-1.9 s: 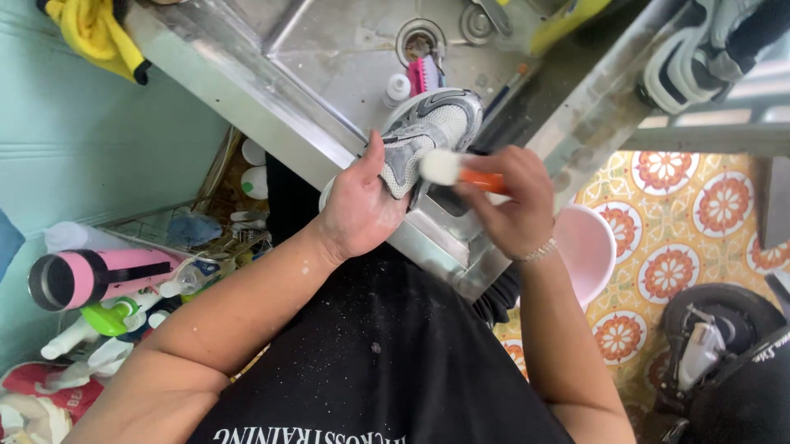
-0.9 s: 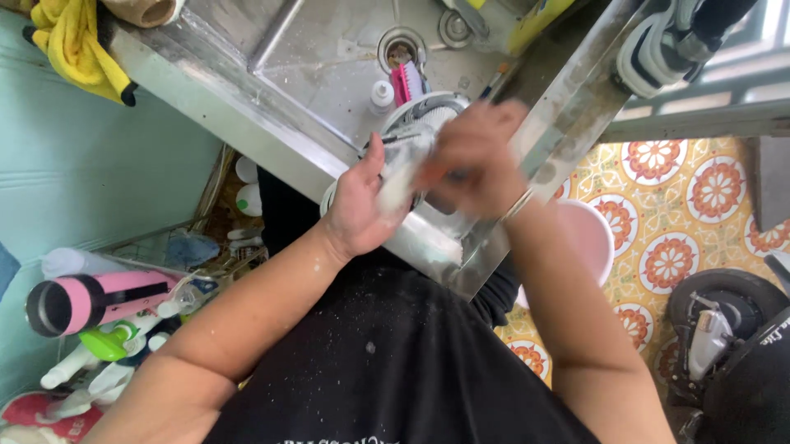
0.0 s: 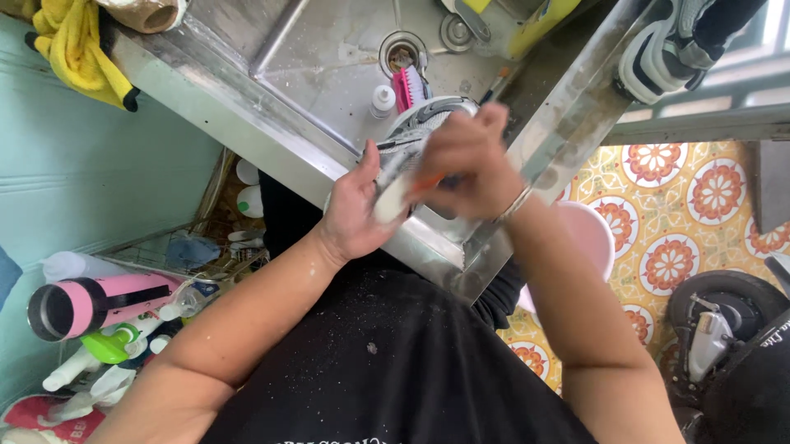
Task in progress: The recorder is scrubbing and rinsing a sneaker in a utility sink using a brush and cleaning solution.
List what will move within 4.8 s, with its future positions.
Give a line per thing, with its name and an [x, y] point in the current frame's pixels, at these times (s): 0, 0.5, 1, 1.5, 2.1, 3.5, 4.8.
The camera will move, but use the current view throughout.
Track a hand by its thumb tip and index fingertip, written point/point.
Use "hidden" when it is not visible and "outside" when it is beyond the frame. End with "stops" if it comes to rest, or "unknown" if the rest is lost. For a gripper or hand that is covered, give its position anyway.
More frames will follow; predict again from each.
white and gray sneaker: [405, 146] [405, 144] [410, 146] [412, 150] [414, 144] [397, 146] [415, 171]
orange-handled brush with white head: [411, 190] [406, 191] [441, 154] [458, 138] [509, 101] [474, 62] [447, 183]
left hand: [371, 138]/[420, 139] [373, 140]/[423, 140] [374, 140]/[426, 140] [373, 141]/[429, 139] [372, 142]/[420, 130] [394, 141]/[419, 128] [411, 169]/[441, 158]
right hand: [411, 191]/[430, 181] [411, 185]/[429, 176] [433, 170]/[446, 155] [441, 153]/[448, 155] [489, 106]/[508, 110] [474, 110]/[469, 76] [452, 178]/[463, 172]

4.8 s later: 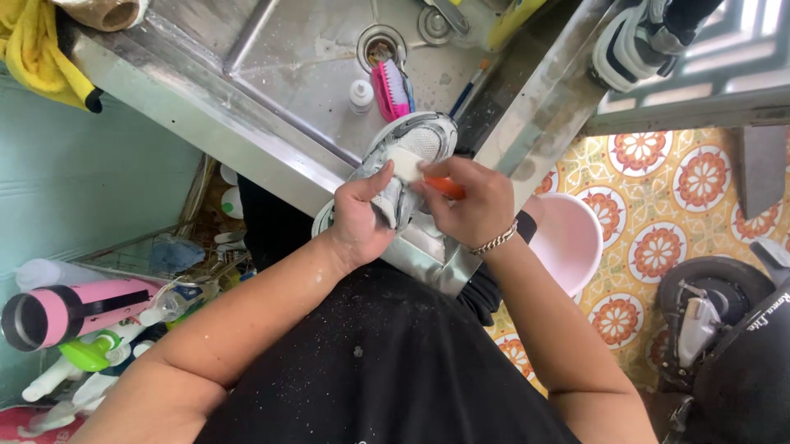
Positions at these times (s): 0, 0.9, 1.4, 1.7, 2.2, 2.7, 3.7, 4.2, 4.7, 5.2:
orange-handled brush with white head: [426, 178] [478, 168] [429, 198] [413, 206] [460, 171] [379, 220] [436, 204] [477, 152] [482, 133] [417, 161]
left hand: [387, 164]/[419, 152] [444, 236]/[450, 196] [436, 248]/[437, 219] [441, 248]/[450, 206] [449, 259]/[451, 204] [439, 245]/[447, 215] [446, 256]/[454, 204] [438, 260]/[436, 200] [440, 258]/[440, 188] [441, 258]/[442, 195]
right hand: [431, 173]/[441, 166] [465, 178]/[478, 171] [435, 201]/[446, 192] [426, 210]/[431, 197] [452, 187]/[457, 175] [394, 227]/[395, 212] [443, 204]/[452, 196] [474, 153]/[489, 154] [453, 149]/[470, 142] [432, 157]/[444, 152]

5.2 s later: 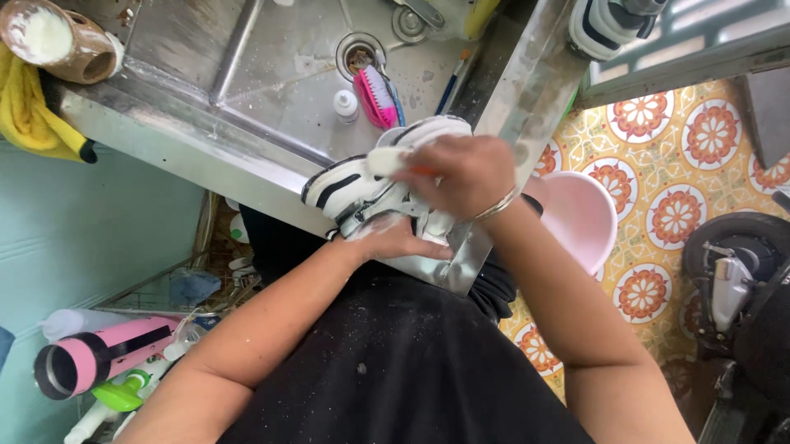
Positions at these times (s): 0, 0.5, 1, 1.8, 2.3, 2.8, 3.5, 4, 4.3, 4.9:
white and gray sneaker: [380, 183] [386, 161] [382, 161] [389, 125] [399, 149] [372, 114] [337, 42] [346, 46] [370, 64] [428, 61]
orange-handled brush with white head: [405, 165] [529, 109] [459, 166] [453, 158] hidden hidden hidden [419, 62] hidden hidden
black scrubbing brush: hidden hidden hidden hidden [450, 139] [433, 145] [417, 151] [429, 150] [476, 122] [456, 132]
left hand: [445, 257]/[439, 191] [431, 231]/[435, 167] [398, 189]/[410, 152] [319, 136]/[385, 101] [243, 30]/[315, 18] [329, 126]/[372, 125] [366, 104]/[285, 21] [348, 85]/[296, 23] [333, 74]/[373, 65] [381, 48]/[442, 55]
right hand: [419, 159]/[431, 152] [516, 112]/[530, 114] [445, 166]/[465, 160] [429, 195]/[457, 132] [410, 199]/[405, 170] [390, 150]/[401, 168] [431, 140]/[437, 126] [459, 164]/[447, 151] [514, 173]/[508, 137] [467, 152]/[469, 138]

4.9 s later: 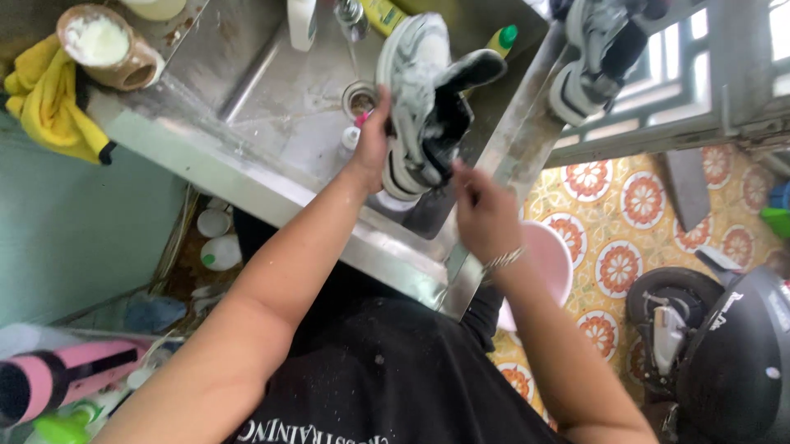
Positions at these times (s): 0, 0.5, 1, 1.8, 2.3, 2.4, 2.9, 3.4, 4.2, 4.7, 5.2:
white and gray sneaker: [422, 105] [431, 121] [413, 100] [409, 103] [425, 119] [417, 91] [423, 117] [425, 106] [408, 96] [428, 119] [404, 87]
black scrubbing brush: [444, 163] [466, 143] [431, 171] [432, 156] [446, 153] [435, 158] [458, 156] [446, 156] [433, 155] [462, 143] [424, 158]
left hand: [384, 91]/[433, 101] [396, 95]/[435, 106] [386, 79]/[429, 91] [387, 85]/[424, 97] [409, 100]/[423, 109] [401, 89]/[410, 97] [400, 98]/[417, 104] [400, 87]/[422, 100] [391, 78]/[412, 93] [407, 104]/[422, 104] [386, 76]/[404, 86]
right hand: [455, 179]/[456, 168] [464, 151]/[466, 150] [440, 189]/[442, 177] [443, 173]/[446, 166] [448, 157]/[446, 157] [440, 174]/[438, 172] [457, 158]/[455, 151] [453, 169]/[455, 167] [445, 171]/[445, 164] [459, 147]/[463, 142] [436, 180]/[435, 169]

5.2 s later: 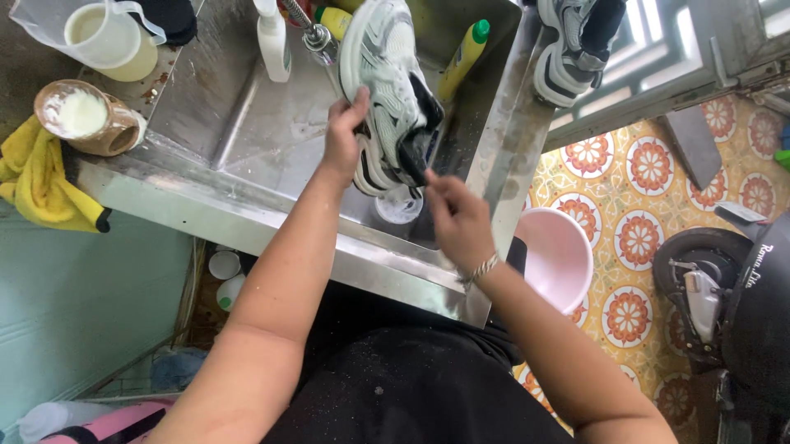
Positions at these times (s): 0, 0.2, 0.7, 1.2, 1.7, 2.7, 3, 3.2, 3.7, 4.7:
white and gray sneaker: [386, 99] [404, 115] [395, 105] [390, 102] [394, 112] [390, 112] [399, 118] [383, 111] [401, 124] [390, 110]
black scrubbing brush: [417, 166] [434, 152] [435, 155] [426, 147] [435, 135] [415, 158] [440, 140] [421, 167] [444, 140] [424, 157]
left hand: [366, 91]/[386, 97] [374, 105]/[388, 109] [367, 100]/[373, 113] [370, 101]/[377, 105] [365, 96]/[384, 105] [356, 99]/[381, 104] [370, 103]/[382, 113] [358, 94]/[380, 102] [373, 105]/[390, 120] [365, 110]/[375, 113]
right hand: [433, 187]/[431, 176] [437, 167]/[439, 160] [445, 183]/[443, 173] [435, 156]/[425, 154] [445, 168]/[437, 152] [428, 173]/[428, 169] [450, 165]/[448, 158] [443, 190]/[438, 178] [453, 159]/[447, 147] [434, 160]/[424, 158]

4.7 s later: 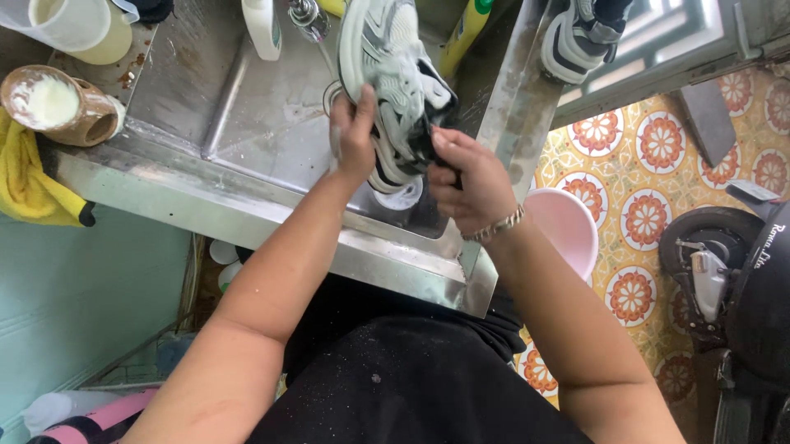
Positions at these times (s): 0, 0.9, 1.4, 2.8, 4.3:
white and gray sneaker: [391, 89] [398, 91] [388, 85] [411, 104] [406, 97]
black scrubbing brush: [428, 138] [422, 145] [425, 159] [444, 134] [438, 150]
left hand: [365, 89]/[376, 92] [357, 78]/[377, 85] [367, 83]/[387, 87] [388, 81]/[414, 98] [378, 75]/[404, 80]
right hand: [439, 141]/[428, 140] [437, 164]/[436, 149] [438, 173]/[439, 162] [446, 137]/[442, 144] [453, 161]/[452, 157]

